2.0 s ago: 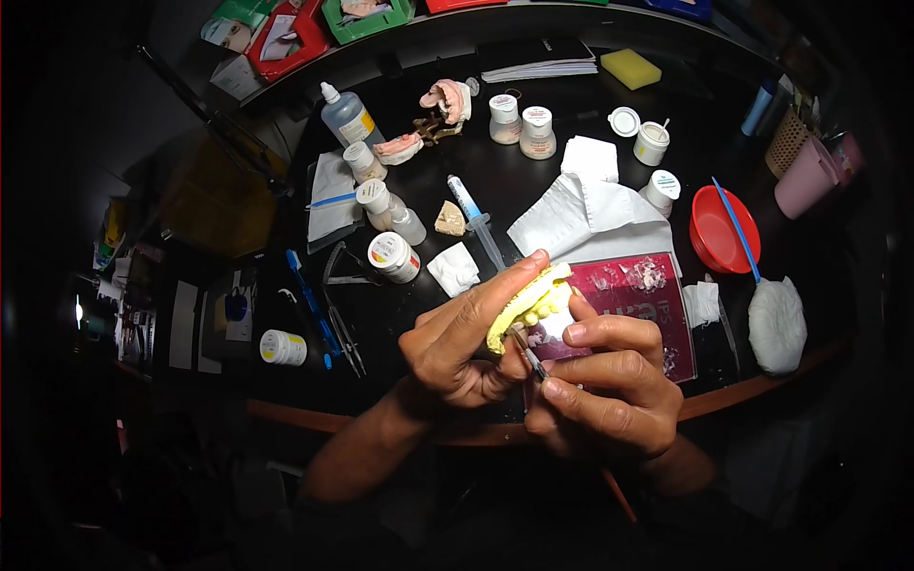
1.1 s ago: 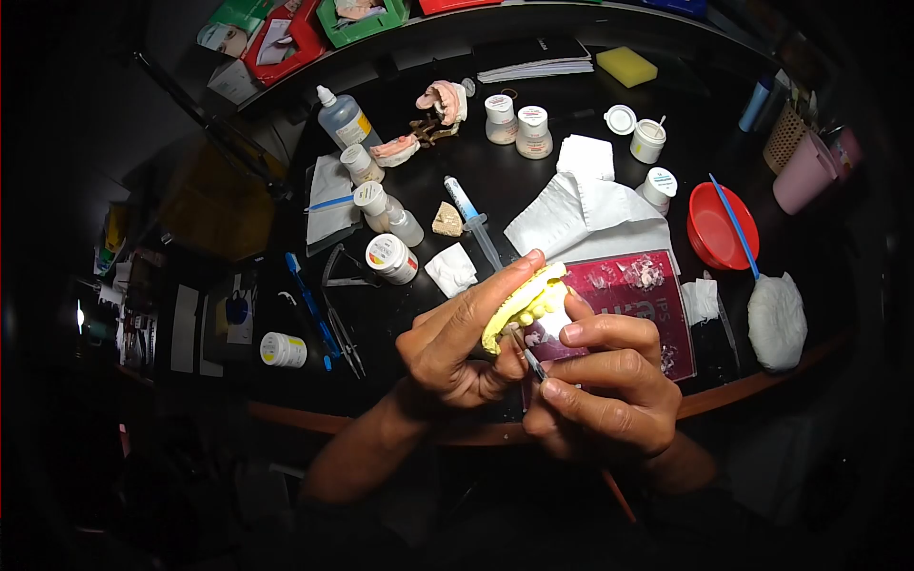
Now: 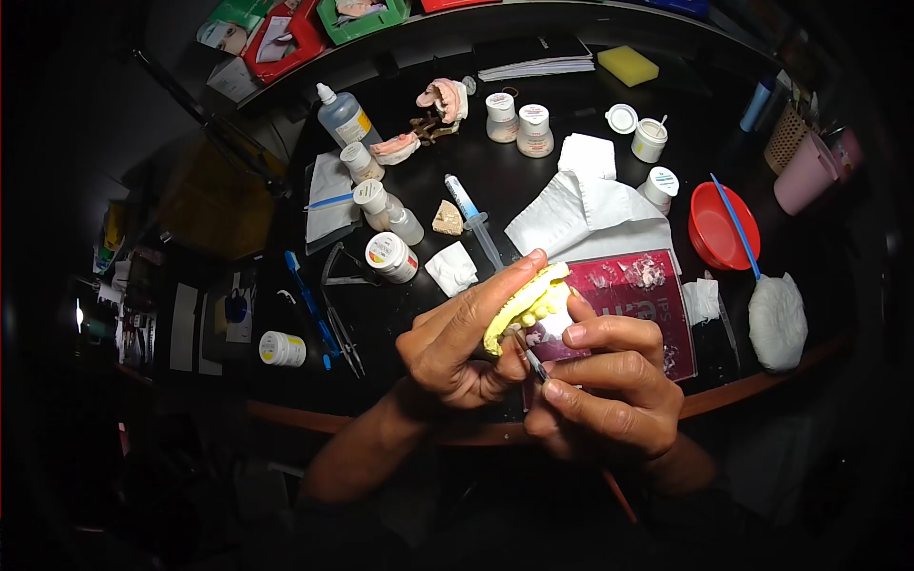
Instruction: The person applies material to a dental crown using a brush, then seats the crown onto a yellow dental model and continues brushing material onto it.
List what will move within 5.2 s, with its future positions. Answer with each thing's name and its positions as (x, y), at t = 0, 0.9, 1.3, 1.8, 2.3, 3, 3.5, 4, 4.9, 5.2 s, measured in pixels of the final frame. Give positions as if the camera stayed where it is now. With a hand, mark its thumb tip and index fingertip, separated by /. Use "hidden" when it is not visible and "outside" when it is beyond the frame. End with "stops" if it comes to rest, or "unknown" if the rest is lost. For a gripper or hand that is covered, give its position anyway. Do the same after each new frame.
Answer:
left hand: (542, 355)/(521, 256) (534, 331)/(523, 256) (533, 334)/(524, 256) (531, 331)/(525, 256) (520, 329)/(522, 256) (521, 331)/(521, 257) (520, 328)/(521, 257) (518, 326)/(523, 256) (520, 326)/(521, 263) (530, 322)/(529, 266)

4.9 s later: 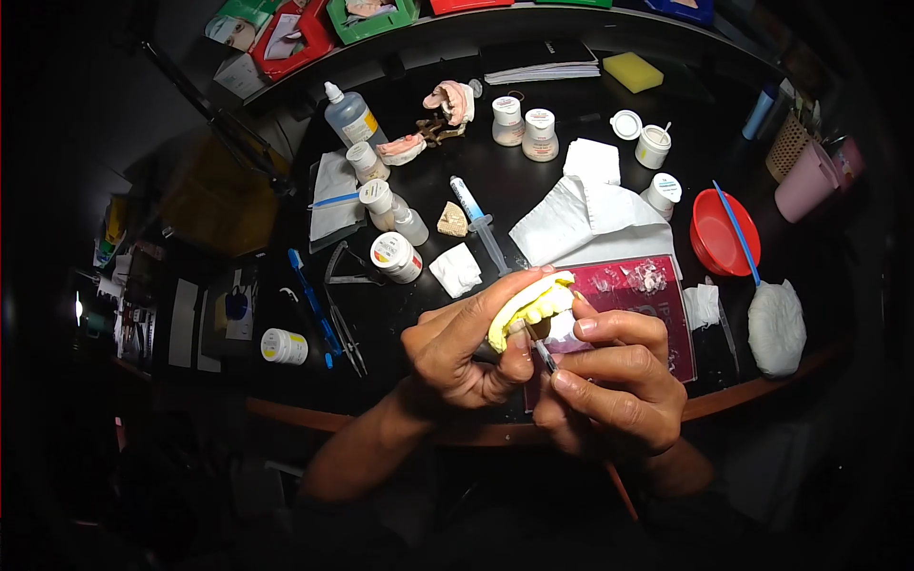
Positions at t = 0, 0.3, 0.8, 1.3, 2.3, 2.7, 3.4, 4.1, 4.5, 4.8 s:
wooden-handled fine brush: (584, 425) (587, 418) (579, 414) (577, 414) (581, 414) (583, 408) (580, 406) (585, 404) (588, 402) (589, 394)
left hand: (526, 326)/(528, 265) (536, 323)/(536, 268) (527, 324)/(536, 267) (527, 325)/(536, 269) (532, 321)/(534, 267) (524, 311)/(533, 265) (529, 319)/(533, 269) (527, 309)/(535, 265) stops
right hand: (538, 386)/(547, 380) (549, 378)/(554, 374) (546, 381)/(555, 372) (543, 383)/(549, 377) (546, 381)/(554, 372) (542, 380)/(557, 364) (539, 381)/(553, 365) (545, 381)/(560, 365) (551, 370)/(565, 355) (553, 362)/(562, 345)

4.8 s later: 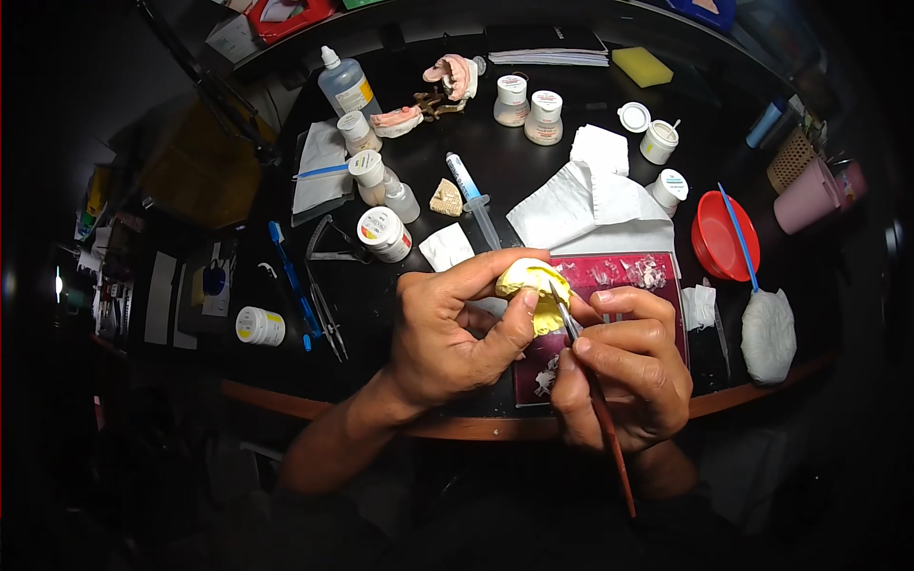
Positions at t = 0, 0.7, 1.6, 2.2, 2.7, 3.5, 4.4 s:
yellow dental model: (538, 293) (538, 295) (473, 268) (479, 275) (483, 291) (509, 338) (511, 338)
wooden-handled fine brush: (597, 395) (599, 398) (600, 407) (590, 399) (627, 411) (647, 388) (626, 404)
left hand: (533, 296)/(540, 255) (523, 290)/(527, 250) (464, 248)/(483, 212) (472, 255)/(494, 220) (498, 280)/(516, 245) (518, 328)/(543, 306) (517, 346)/(548, 313)
right hand: (557, 358)/(573, 342) (564, 356)/(575, 340) (564, 374)/(573, 373) (556, 367)/(563, 368) (580, 379)/(590, 372) (601, 365)/(600, 359) (572, 378)/(589, 370)

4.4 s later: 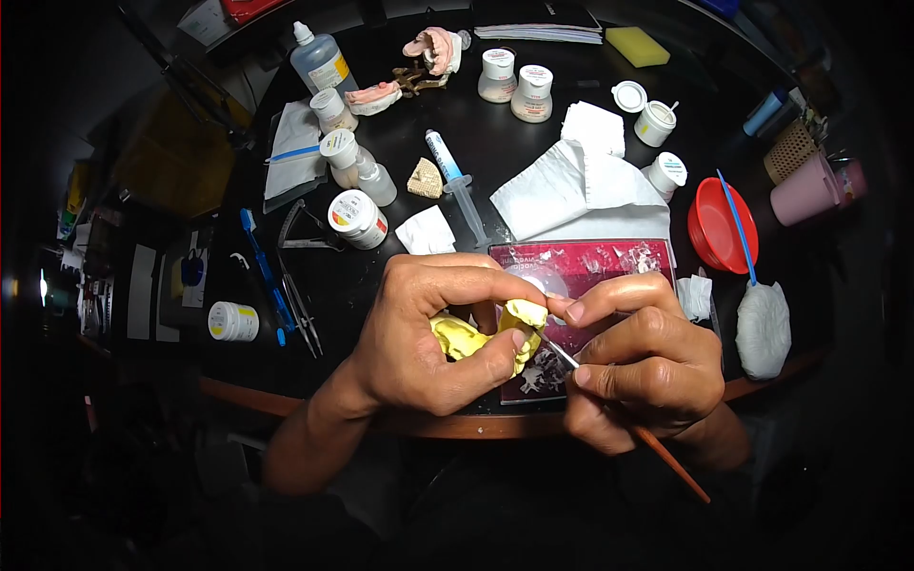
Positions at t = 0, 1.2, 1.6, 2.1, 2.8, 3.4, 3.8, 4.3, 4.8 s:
yellow dental model: (496, 337) (494, 338) (494, 336) (433, 277) (456, 283) (478, 310) (491, 327) stops
wooden-handled fine brush: (623, 414) (623, 416) (627, 416) (626, 367) (604, 371) (629, 381) (623, 389) stops
left hand: (501, 346)/(537, 309) (502, 346)/(537, 309) (507, 342)/(538, 310) (439, 254)/(467, 221) (456, 277)/(479, 239) (486, 316)/(515, 278) (506, 332)/(528, 297) (502, 335)/(528, 303) (503, 340)/(530, 304)
right hand: (562, 383)/(583, 377) (566, 385)/(580, 378) (571, 378)/(585, 374) (568, 347)/(571, 343) (552, 348)/(555, 345) (581, 367)/(592, 346) (573, 364)/(582, 357) (566, 357)/(575, 359) (568, 360)/(576, 361)

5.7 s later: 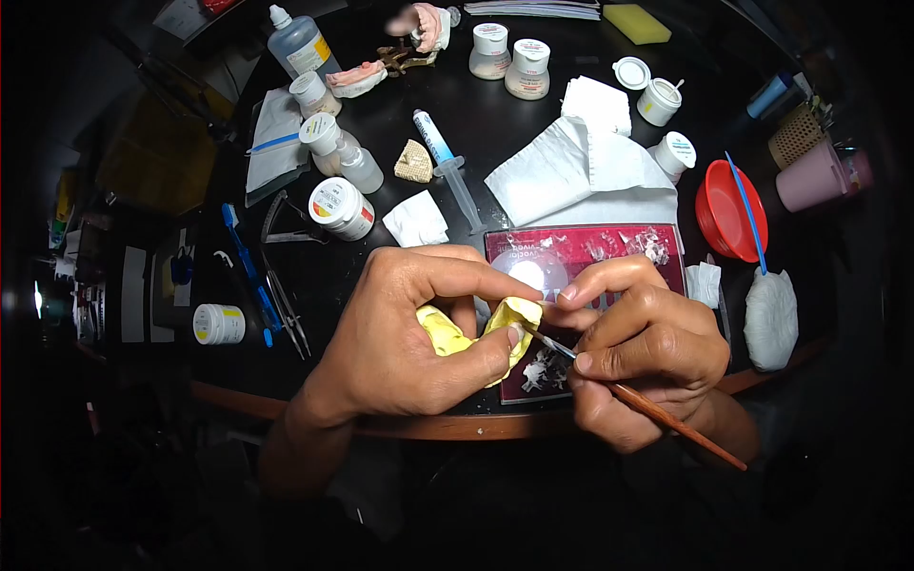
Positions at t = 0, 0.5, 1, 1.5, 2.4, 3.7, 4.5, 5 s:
yellow dental model: (488, 334) (489, 336) (490, 334) (493, 344) (493, 315) (486, 301) (477, 297) (395, 262)
wooden-handled fine brush: (637, 398) (637, 398) (653, 399) (648, 405) (641, 345) (632, 365) (644, 390) (619, 391)
left hand: (505, 338)/(532, 299) (505, 340)/(532, 301) (511, 331)/(533, 299) (516, 332)/(534, 300) (508, 335)/(522, 280) (519, 310)/(508, 227) (499, 306)/(496, 230) (429, 256)/(401, 157)
right hand: (580, 363)/(588, 369) (576, 362)/(583, 368) (594, 368)/(602, 370) (598, 360)/(602, 366) (561, 308)/(570, 280) (563, 325)/(571, 310) (597, 362)/(604, 350) (563, 356)/(573, 354)

